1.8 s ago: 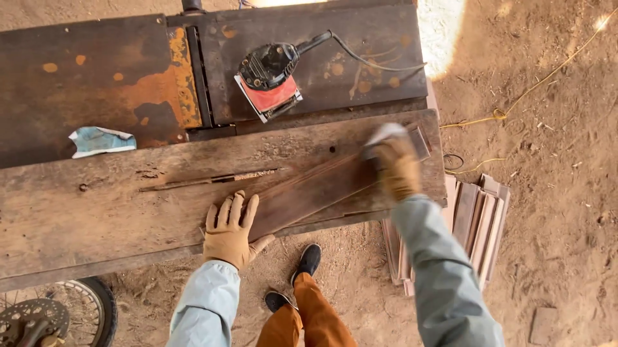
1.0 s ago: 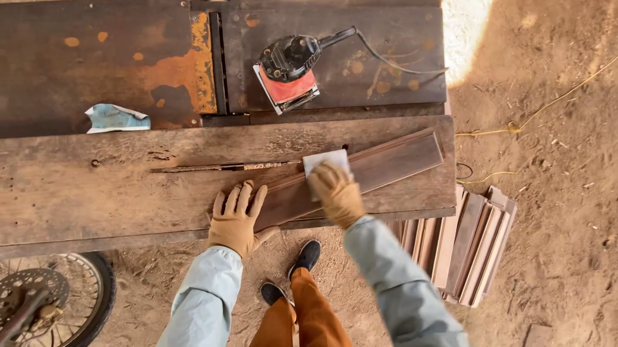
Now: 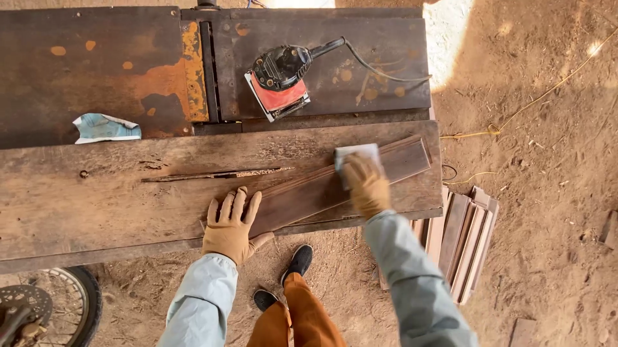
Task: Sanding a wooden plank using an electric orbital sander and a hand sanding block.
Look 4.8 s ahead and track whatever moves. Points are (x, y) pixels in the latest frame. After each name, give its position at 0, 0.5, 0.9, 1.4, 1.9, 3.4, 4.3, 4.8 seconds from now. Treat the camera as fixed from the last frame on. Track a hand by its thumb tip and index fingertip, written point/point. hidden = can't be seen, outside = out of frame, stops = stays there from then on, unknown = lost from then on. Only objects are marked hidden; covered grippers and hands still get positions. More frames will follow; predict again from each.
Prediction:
folded grey and blue sandpaper: (358, 162) (388, 149) (409, 149) (305, 188) (318, 191) (339, 196) (350, 189) (295, 200)
right hand: (363, 162)/(354, 157) (381, 142)/(371, 138) (394, 147)/(395, 145) (311, 203)/(296, 194) (343, 205)/(315, 186) (326, 203)/(324, 201) (345, 194)/(341, 196) (308, 219)/(289, 197)

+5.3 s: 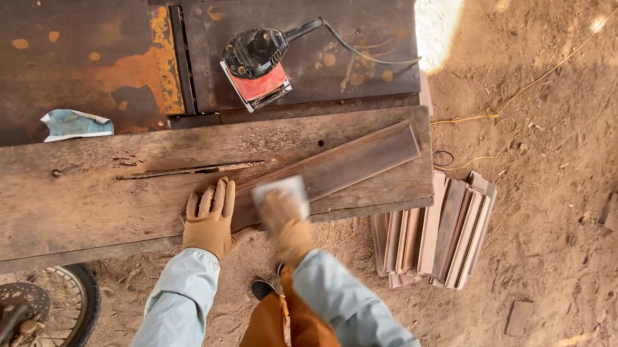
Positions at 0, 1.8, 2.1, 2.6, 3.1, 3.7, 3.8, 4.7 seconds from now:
dark brown wooden plank: (307, 179) (300, 172) (298, 174) (300, 181) (295, 186) (302, 179) (299, 179) (298, 173)
folded grey and blue sandpaper: (281, 198) (387, 129) (332, 148) (354, 145) (351, 185) (413, 157) (404, 169) (412, 172)
left hand: (256, 230)/(229, 182) (244, 223)/(221, 175) (247, 226)/(225, 179) (246, 235)/(226, 187) (328, 209)/(317, 153) (339, 197)/(330, 151) (338, 197)/(332, 150) (334, 194)/(331, 151)
right hand: (303, 200)/(300, 192) (367, 151)/(364, 143) (351, 145)/(351, 146) (355, 176)/(333, 150) (354, 186)/(346, 176) (399, 170)/(398, 158) (394, 170)/(398, 163) (406, 179)/(408, 165)

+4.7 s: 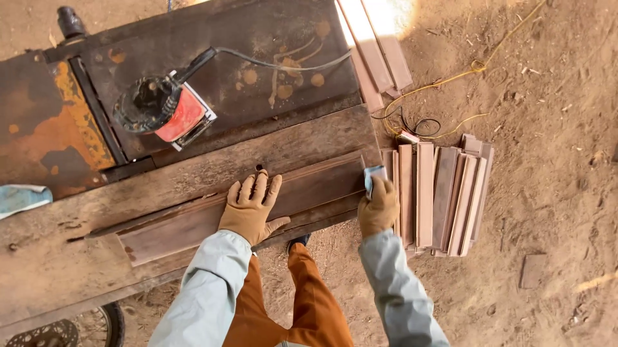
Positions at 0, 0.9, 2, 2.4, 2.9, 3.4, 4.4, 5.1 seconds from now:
folded grey and blue sandpaper: (376, 180) (374, 174) (235, 215) (321, 185) (308, 191) (345, 163) (343, 164) (239, 216)
left hand: (290, 221)/(277, 178) (291, 221)/(277, 179) (212, 258)/(201, 219) (214, 271)/(192, 219) (221, 267)/(199, 213) (217, 271)/(190, 218) (222, 269)/(197, 219) (204, 249)/(196, 219)
right hand: (371, 188)/(370, 174) (358, 194)/(352, 183) (280, 197)/(282, 183) (303, 190)/(314, 184) (292, 208)/(297, 194) (334, 167)/(335, 156) (334, 171)/(331, 172) (256, 225)/(242, 203)

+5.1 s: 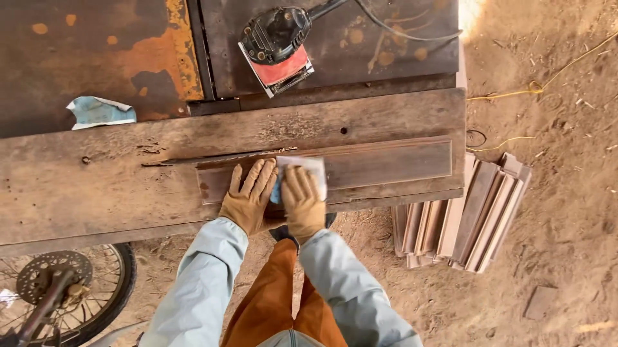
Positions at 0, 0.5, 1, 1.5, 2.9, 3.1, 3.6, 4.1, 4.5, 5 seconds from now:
folded grey and blue sandpaper: (300, 178) (304, 176) (306, 171) (300, 176) (320, 169) (394, 163) (417, 176) (435, 171) (383, 169) (437, 143)
left hand: (267, 202)/(273, 168) (287, 222)/(274, 166) (290, 222)/(279, 165) (290, 219)/(276, 163) (289, 210)/(280, 153) (289, 220)/(277, 161) (289, 223)/(278, 166) stops
right hand: (316, 190)/(305, 166) (313, 187)/(313, 164) (321, 187)/(314, 164) (310, 201)/(292, 165) (326, 183)/(316, 170) (373, 172)/(367, 168) (387, 175)/(384, 178) (414, 168)/(412, 170) (384, 182)/(372, 172) (421, 160)/(411, 140)

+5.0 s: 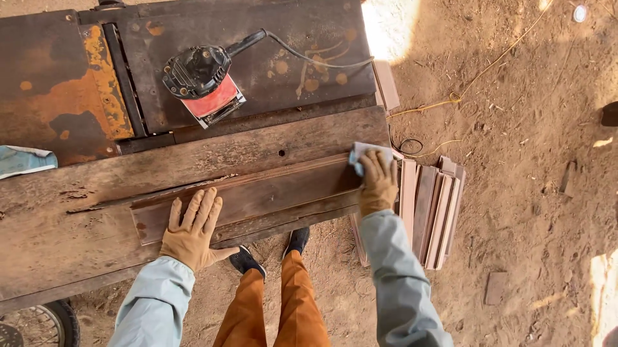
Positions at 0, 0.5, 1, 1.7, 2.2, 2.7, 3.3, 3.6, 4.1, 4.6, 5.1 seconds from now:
dark brown wooden plank: (259, 196) (255, 195) (263, 194) (267, 194) (252, 199) (251, 201) (259, 197) (263, 197) (264, 200) (263, 211) (416, 158)
folded grey and blue sandpaper: (371, 158) (360, 163) (353, 172) (275, 195) (276, 170) (314, 162) (322, 154) (405, 169) (382, 154) (435, 209) (468, 227)
left hand: (239, 253)/(218, 198) (234, 253)/(213, 196) (236, 249)/(219, 195) (233, 241)/(222, 194) (251, 220)/(206, 202) (254, 218)/(203, 195) (259, 214)/(209, 191) (265, 215)/(214, 188) (276, 213)/(216, 188) (316, 208)/(308, 166) (394, 191)/(367, 191)
right hand: (360, 176)/(348, 158) (336, 178)/(328, 159) (344, 185)/(348, 168) (278, 211)/(268, 187) (283, 173)/(284, 169) (318, 167)/(315, 165) (326, 163)/(320, 159) (401, 163)/(398, 166) (379, 173)/(378, 155) (425, 215)/(424, 212) (460, 222)/(463, 214)

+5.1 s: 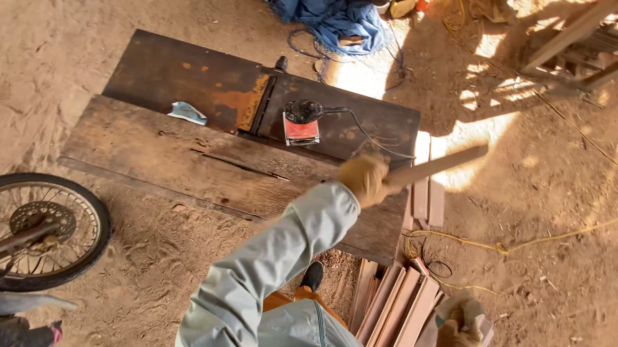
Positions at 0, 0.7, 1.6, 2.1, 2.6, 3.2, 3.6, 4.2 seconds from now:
dark brown wooden plank: (415, 173) (314, 189) (301, 168) (297, 166) (299, 170) (306, 172) stops
folded grey and blue sandpaper: (464, 314) (434, 265) (386, 177) (389, 184) (388, 179) (350, 191) (354, 193) (382, 185)
left hand: (393, 188)/(377, 186) (284, 208)/(282, 206) (256, 160)/(251, 142) (262, 177)/(254, 140) stops
right hand: (457, 305)/(463, 300) (436, 261)/(439, 256) (369, 177)/(375, 169) (372, 185)/(377, 176) (374, 174)/(386, 171) (349, 200)/(349, 183) (353, 193)/(356, 188) (379, 191)/(379, 184)

